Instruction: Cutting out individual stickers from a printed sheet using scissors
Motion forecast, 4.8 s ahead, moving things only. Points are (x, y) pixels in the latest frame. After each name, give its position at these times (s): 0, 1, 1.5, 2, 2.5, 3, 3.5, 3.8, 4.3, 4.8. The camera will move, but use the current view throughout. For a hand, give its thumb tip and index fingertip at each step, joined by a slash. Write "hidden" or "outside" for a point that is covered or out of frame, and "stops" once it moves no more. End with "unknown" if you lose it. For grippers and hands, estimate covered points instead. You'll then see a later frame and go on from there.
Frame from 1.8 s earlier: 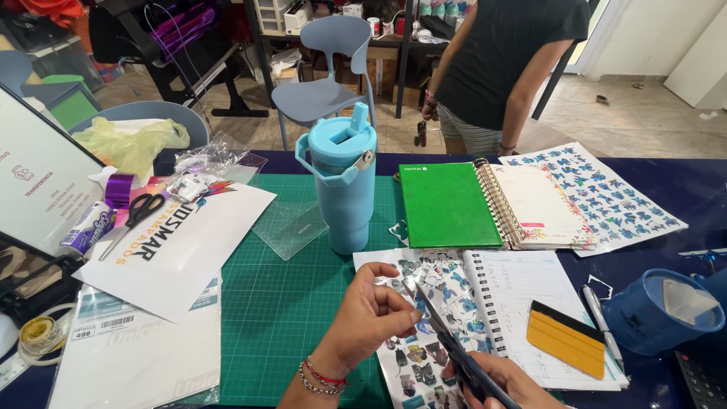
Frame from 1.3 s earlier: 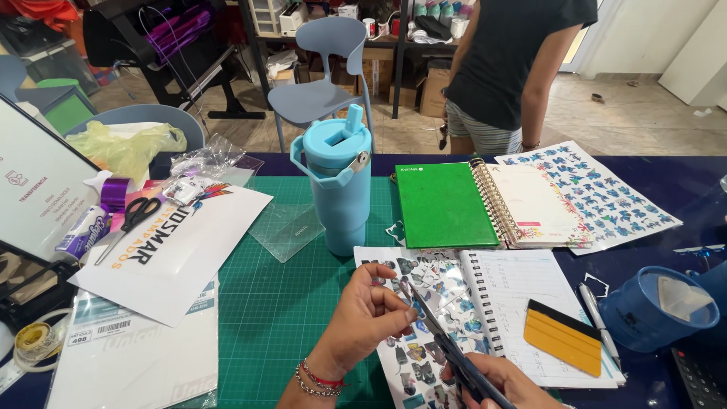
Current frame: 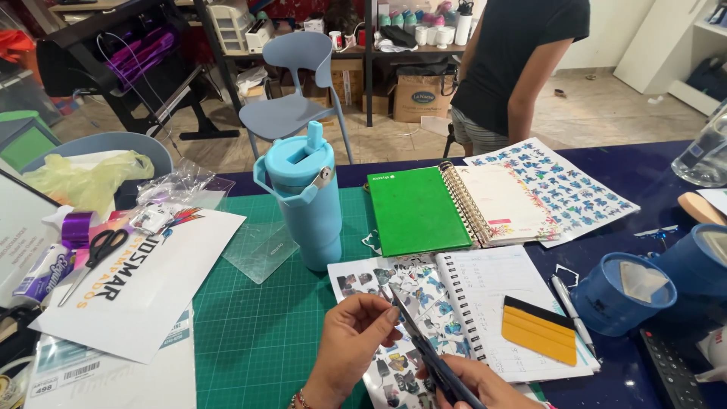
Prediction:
dark blue-handled scissors: (426, 349) hidden hidden (450, 373) (428, 359) (426, 362) (429, 360) (429, 357) stops
small blue sticker cutout: (396, 312) hidden hidden hidden (401, 319) (394, 329) (396, 328) (397, 326) stops

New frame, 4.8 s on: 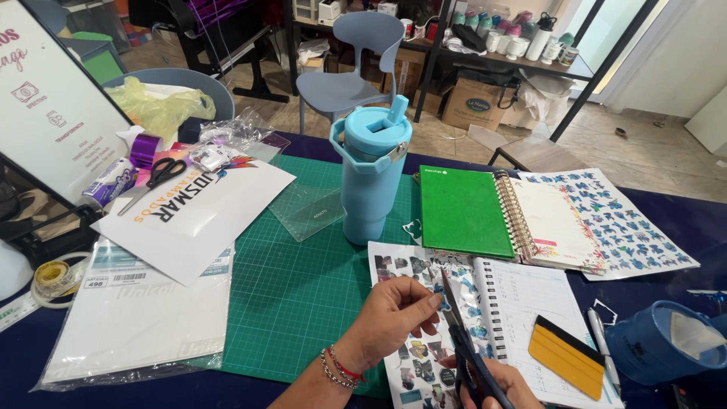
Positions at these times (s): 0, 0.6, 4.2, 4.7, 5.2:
dark blue-handled scissors: (461, 339) (461, 339) hidden hidden (477, 362)

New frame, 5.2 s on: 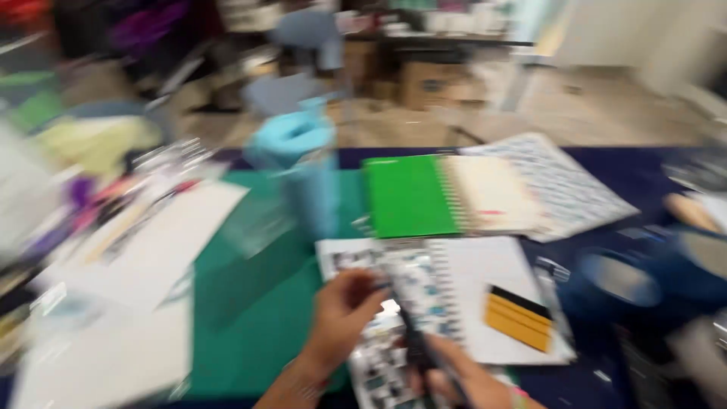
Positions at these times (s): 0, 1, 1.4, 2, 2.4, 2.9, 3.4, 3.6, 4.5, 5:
dark blue-handled scissors: (415, 341) (402, 324) (403, 318) stops
left hand: (384, 298)/(376, 284) (377, 292)/(375, 284) (378, 288)/(374, 284) (375, 286)/(367, 285) (375, 287)/(366, 286) (371, 286)/(364, 286) (374, 289)/(364, 289) (374, 287)/(364, 288) (368, 283)/(365, 279) (374, 289)/(370, 286)
right hand: (434, 382)/(393, 350) (421, 371)/(388, 338) (419, 363)/(387, 340) (410, 355)/(387, 337) stops

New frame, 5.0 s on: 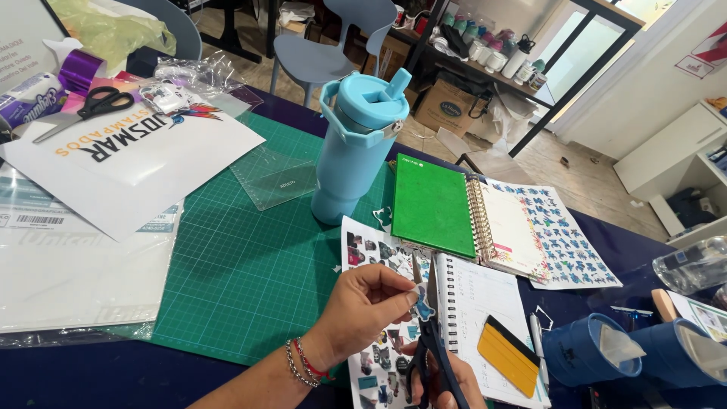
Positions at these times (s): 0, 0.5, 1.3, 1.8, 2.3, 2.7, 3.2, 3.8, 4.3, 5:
dark blue-handled scissors: (431, 332) (433, 329) (434, 330) (431, 336) (427, 342) (424, 348) (424, 334) (429, 336) stops
small blue sticker cutout: (421, 302) (427, 301) (421, 298) (414, 297) (409, 296) (404, 295) (419, 302) (424, 303) (426, 305) (421, 299)

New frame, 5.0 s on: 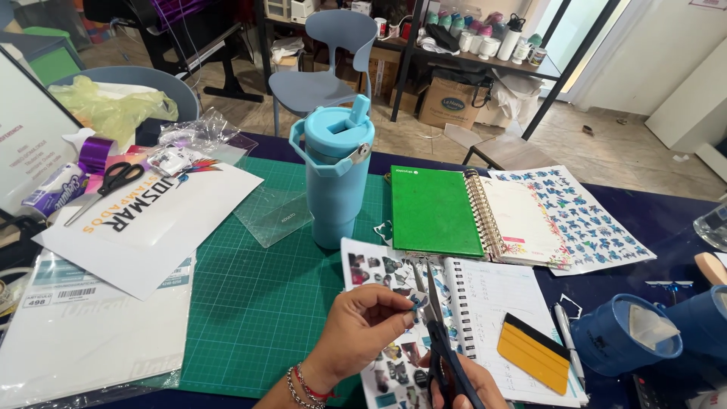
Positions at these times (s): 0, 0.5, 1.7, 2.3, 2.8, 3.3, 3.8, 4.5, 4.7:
dark blue-handled scissors: (438, 336) (438, 338) (435, 350) (444, 364) (453, 376) (437, 341) (435, 340) (429, 341) (429, 344)
small blue sticker cutout: (416, 302) (414, 298) hidden hidden hidden (420, 309) (416, 307) (405, 300) (401, 299)
left hand: (412, 318)/(411, 309) (404, 310)/(409, 306) (389, 300)/(397, 291) unknown
right hand: (456, 384)/(417, 364) (457, 394)/(420, 366) (449, 403)/(426, 372) unknown

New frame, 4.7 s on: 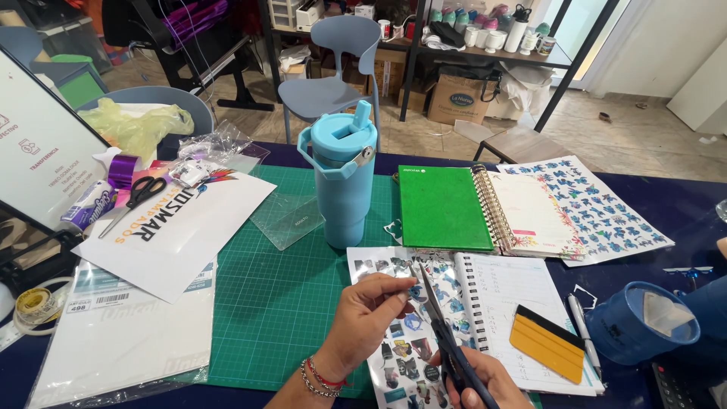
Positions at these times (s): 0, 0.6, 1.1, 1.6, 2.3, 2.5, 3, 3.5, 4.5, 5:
small blue sticker cutout: (415, 291) (408, 288) (404, 285) (401, 281) (407, 285) (407, 286) (415, 297) (419, 298) (427, 299) (425, 298)
left hand: (404, 296)/(415, 282) (401, 287)/(401, 279) (400, 285)/(399, 279) (400, 287)/(400, 275) (406, 292)/(407, 284) (406, 292)/(405, 284) (417, 299)/(405, 293) (419, 303)/(410, 295) (421, 309)/(414, 308) (419, 306)/(412, 305)

